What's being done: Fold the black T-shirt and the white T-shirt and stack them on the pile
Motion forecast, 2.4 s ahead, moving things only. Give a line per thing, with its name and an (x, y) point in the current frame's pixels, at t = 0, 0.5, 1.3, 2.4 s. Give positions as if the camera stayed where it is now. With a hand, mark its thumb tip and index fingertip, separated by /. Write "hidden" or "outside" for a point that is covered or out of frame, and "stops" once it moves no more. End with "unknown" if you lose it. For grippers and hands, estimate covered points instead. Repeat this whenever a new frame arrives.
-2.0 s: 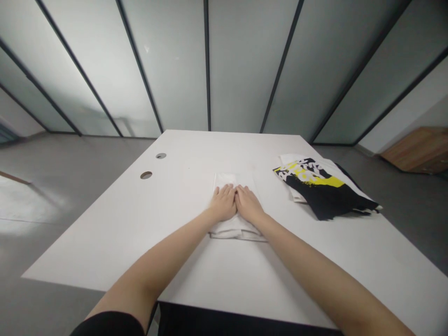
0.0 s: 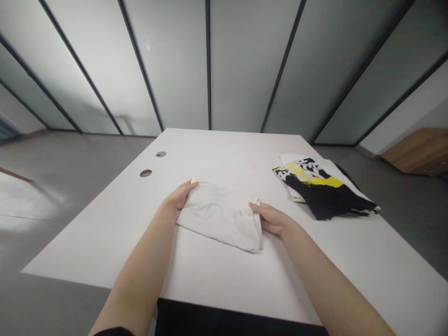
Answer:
folded white T-shirt: (221, 215) (251, 170) (323, 178) (323, 178)
left hand: (200, 184)/(201, 183) (191, 176)/(196, 181) (220, 193)/(220, 181) (223, 199)/(217, 185)
right hand: (245, 204)/(241, 206) (274, 154)/(262, 156) (250, 191)/(247, 185) unknown

